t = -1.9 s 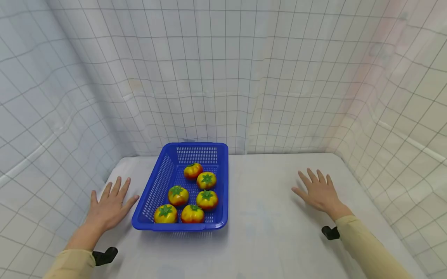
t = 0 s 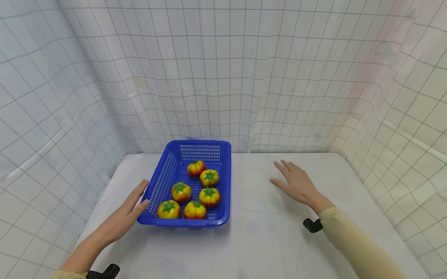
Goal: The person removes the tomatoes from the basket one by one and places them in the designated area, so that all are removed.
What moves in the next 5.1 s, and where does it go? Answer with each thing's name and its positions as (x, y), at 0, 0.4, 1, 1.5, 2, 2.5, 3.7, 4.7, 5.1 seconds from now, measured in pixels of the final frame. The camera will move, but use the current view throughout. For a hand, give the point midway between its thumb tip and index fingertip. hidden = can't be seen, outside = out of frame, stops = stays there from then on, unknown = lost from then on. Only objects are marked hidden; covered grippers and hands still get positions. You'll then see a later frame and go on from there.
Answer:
left hand: (141, 190) (143, 198) (142, 205) (145, 211) stops

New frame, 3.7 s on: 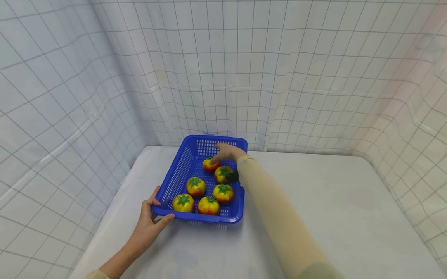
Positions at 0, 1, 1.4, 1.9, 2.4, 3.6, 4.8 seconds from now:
yellow-red tomato: (210, 165) (210, 165) (210, 165) (210, 164) (211, 164) (213, 152) (261, 147)
right hand: (205, 155) (205, 160) (204, 163) (203, 163) (203, 163) (207, 151) (255, 146)

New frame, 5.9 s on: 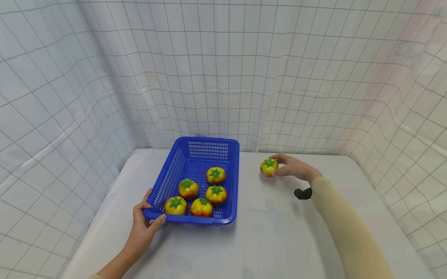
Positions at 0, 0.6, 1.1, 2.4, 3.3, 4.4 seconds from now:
right hand: (265, 167) (264, 169) (264, 169) (272, 160) (250, 149) (196, 166)

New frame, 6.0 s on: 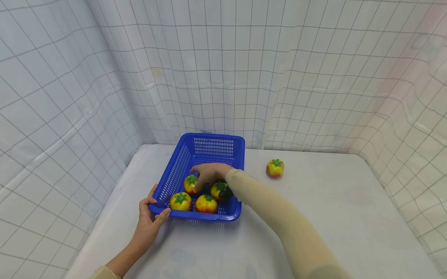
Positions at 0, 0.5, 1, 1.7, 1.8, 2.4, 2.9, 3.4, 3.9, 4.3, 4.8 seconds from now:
yellow-red tomato: (193, 184) (193, 185) (192, 184) (192, 184) (192, 184) (199, 171) (223, 162) (244, 157) (272, 155) (288, 157) (297, 163)
right hand: (185, 182) (186, 184) (185, 184) (185, 184) (185, 183) (192, 172) (216, 161) (237, 156) (266, 155) (281, 156) (291, 162)

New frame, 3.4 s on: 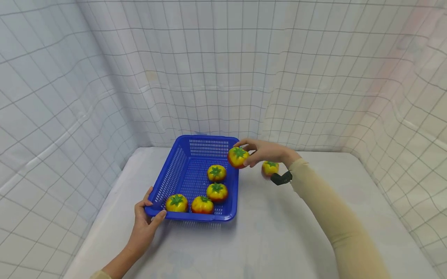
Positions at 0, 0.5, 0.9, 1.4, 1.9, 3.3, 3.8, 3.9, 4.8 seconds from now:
yellow-red tomato: (239, 157) (266, 155) (282, 157) (292, 163) (295, 167) (292, 170) stops
right hand: (232, 156) (260, 155) (275, 156) (285, 162) (288, 166) (285, 170) (285, 169) (286, 169) (296, 158)

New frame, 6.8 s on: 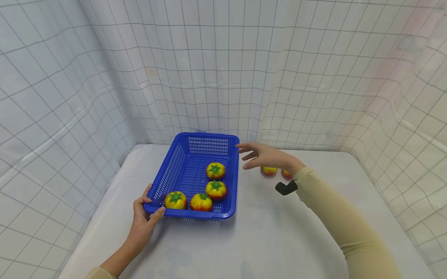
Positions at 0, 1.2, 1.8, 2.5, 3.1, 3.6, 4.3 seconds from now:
right hand: (233, 156) (205, 156) (207, 166) (209, 170) (208, 170) (208, 172) (204, 165)

